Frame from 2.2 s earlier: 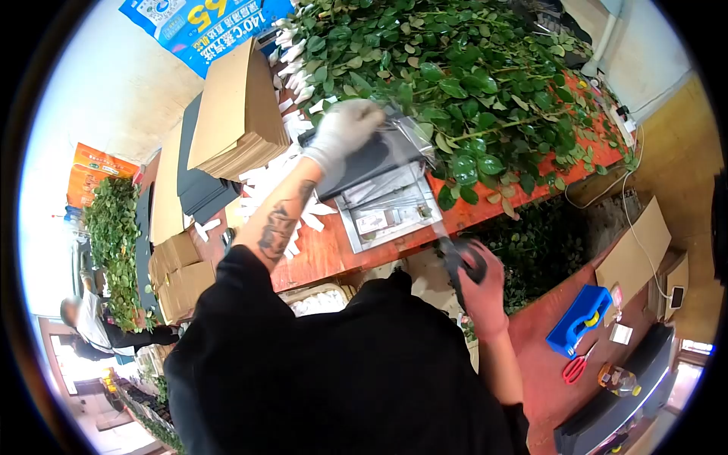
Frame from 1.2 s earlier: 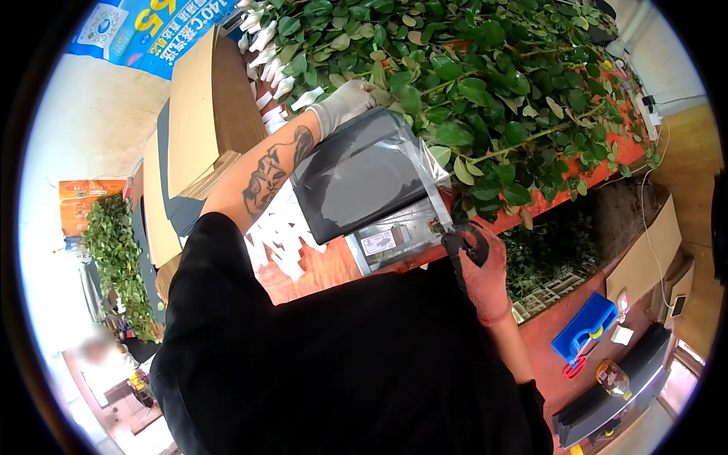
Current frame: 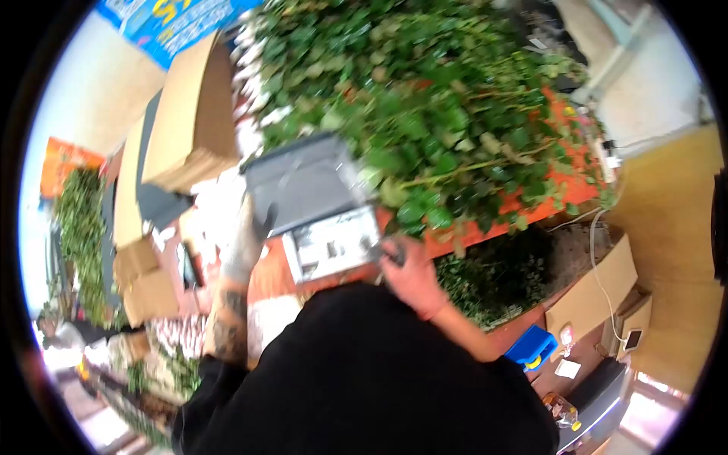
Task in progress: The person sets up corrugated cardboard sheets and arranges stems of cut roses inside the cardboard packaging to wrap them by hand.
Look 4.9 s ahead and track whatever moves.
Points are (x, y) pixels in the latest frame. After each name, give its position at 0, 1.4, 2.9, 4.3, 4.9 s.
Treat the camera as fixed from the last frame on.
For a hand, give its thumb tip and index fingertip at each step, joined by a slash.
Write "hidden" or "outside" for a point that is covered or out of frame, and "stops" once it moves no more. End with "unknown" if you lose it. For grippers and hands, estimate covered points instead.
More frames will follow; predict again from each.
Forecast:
rose bouquet wrapped in black cardboard: (330, 180) (342, 164) (328, 182) (562, 190) outside
left hand: (251, 201)/(261, 185) (364, 190)/(358, 191) (244, 245)/(242, 231) (440, 194)/(447, 87) (360, 5)/outside
right hand: (380, 257)/(388, 244) (384, 207)/(382, 216) (258, 201)/(261, 196) (633, 236)/(618, 175) (539, 13)/outside

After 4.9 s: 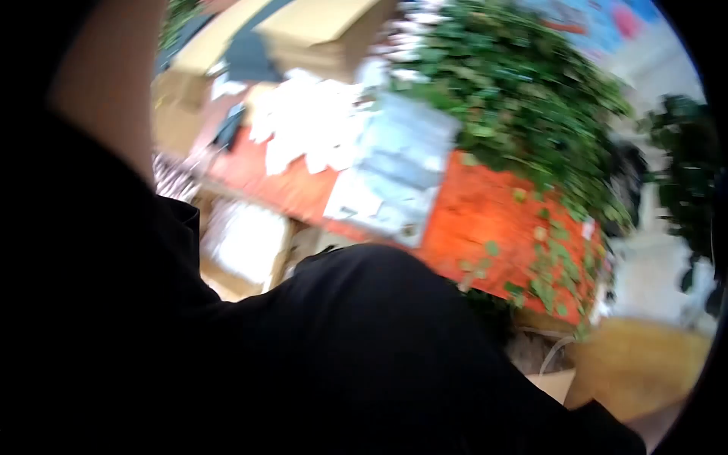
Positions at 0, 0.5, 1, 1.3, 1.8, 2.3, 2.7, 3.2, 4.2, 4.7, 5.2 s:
rose bouquet wrapped in black cardboard: (688, 182) (52, 331) outside outside (205, 453) (165, 381) (149, 403) (223, 454) outside (312, 447) (315, 442)
left hand: (649, 162)/(649, 92) outside/(121, 422) unknown
right hand: (668, 203)/(656, 163) (130, 331)/(128, 317) (121, 451)/(122, 451) (175, 443)/(178, 449) (187, 390)/(184, 388) (146, 344)/(159, 351) (143, 365)/(154, 371) (206, 446)/(217, 449) outside (298, 454)/(294, 453) (307, 446)/(303, 442)

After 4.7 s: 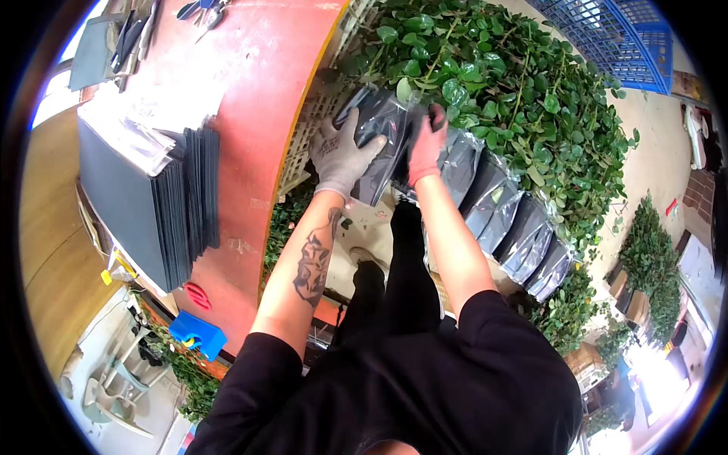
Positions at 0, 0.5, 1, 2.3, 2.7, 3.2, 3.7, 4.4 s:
rose bouquet wrapped in black cardboard: (382, 131) (375, 139) (365, 142) (352, 154) stops
left hand: (381, 143)/(350, 111) (369, 159)/(331, 120) (355, 162)/(323, 125) (321, 278)/(297, 250) (310, 338)/(310, 323) (326, 339)/(324, 325) (330, 316)/(329, 307) (330, 304)/(333, 296)
right hand: (419, 114)/(431, 107) (386, 147)/(405, 131) (377, 163)/(401, 140) (451, 319)/(454, 314) (392, 348)/(392, 347) (427, 338)/(429, 334) (394, 348)/(399, 337) (392, 339)/(396, 326)

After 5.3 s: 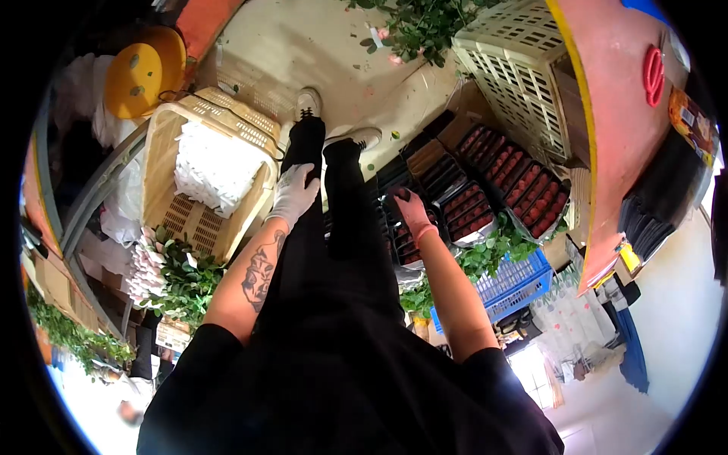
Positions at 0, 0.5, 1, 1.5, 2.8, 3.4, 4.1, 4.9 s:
left hand: (315, 179)/(310, 165) (303, 168)/(296, 156) (217, 140)/(219, 138) (226, 2)/outside unknown
right hand: (390, 197)/(391, 191) (423, 210)/(420, 202) (396, 134)/(407, 95) (644, 249)/(676, 232) unknown

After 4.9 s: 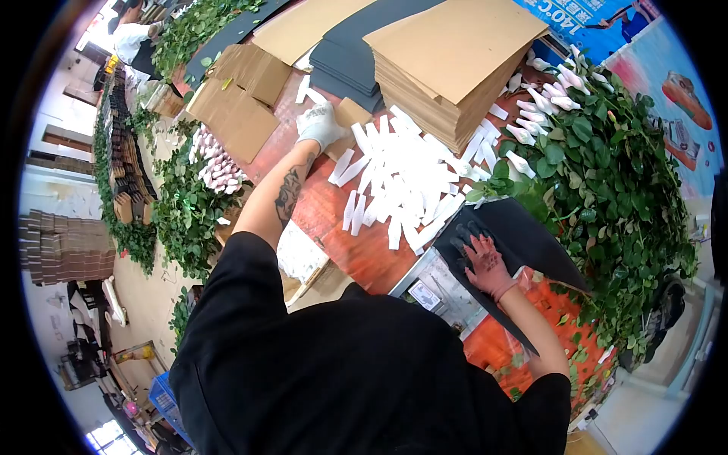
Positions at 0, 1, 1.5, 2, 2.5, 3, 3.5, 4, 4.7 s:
black corrugated cardboard sheet: (506, 250) (505, 268) (488, 274) (474, 283) (479, 279) (487, 280) stops
small brown cardboard piece: (346, 121) (490, 263) (475, 263) (465, 253) stops
left hand: (347, 136)/(326, 116) (437, 255)/(457, 253) (439, 277)/(448, 272) (425, 271)/(437, 261) (440, 262)/(462, 255) (459, 259)/(471, 250) (465, 249)/(473, 237) (470, 239)/(476, 230) (457, 228)/(463, 219)
right hand: (465, 270)/(465, 246) (501, 270)/(489, 269) (485, 269)/(474, 265) (477, 258)/(479, 260) (479, 261)/(486, 261) (596, 168)/(615, 146) (606, 159)/(609, 145) (598, 171)/(611, 149) (625, 152)/(629, 136)

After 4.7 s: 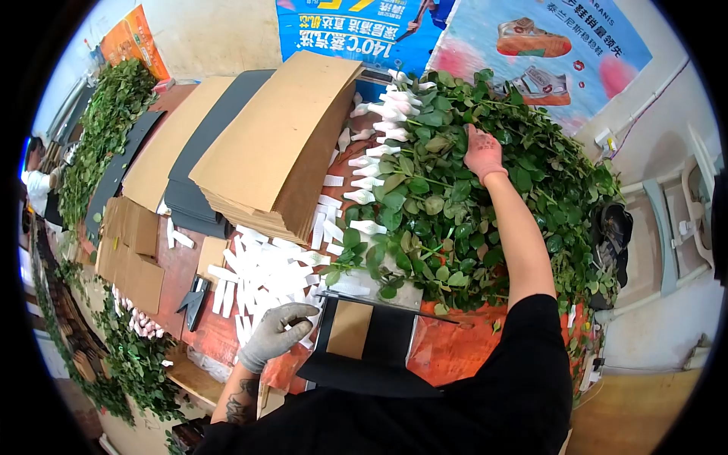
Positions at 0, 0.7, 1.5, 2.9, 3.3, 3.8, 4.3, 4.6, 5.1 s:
bunch of roses with netted buds: hidden (460, 186) (451, 187) (529, 178) (541, 182) (614, 222) (662, 316) hidden (591, 377)
left hand: (308, 326)/(314, 314) (313, 334)/(323, 317) (291, 340)/(304, 322) (520, 172)/(526, 156) (499, 190)/(499, 175) (500, 198)/(488, 189) (455, 201)/(449, 191) (442, 194)/(446, 185) (428, 242)/(447, 209)
right hand: (473, 145)/(472, 126) (482, 219)/(476, 194) (443, 200)/(436, 176) (519, 199)/(537, 144) (537, 191)/(562, 153) (621, 220)/(639, 211) unknown

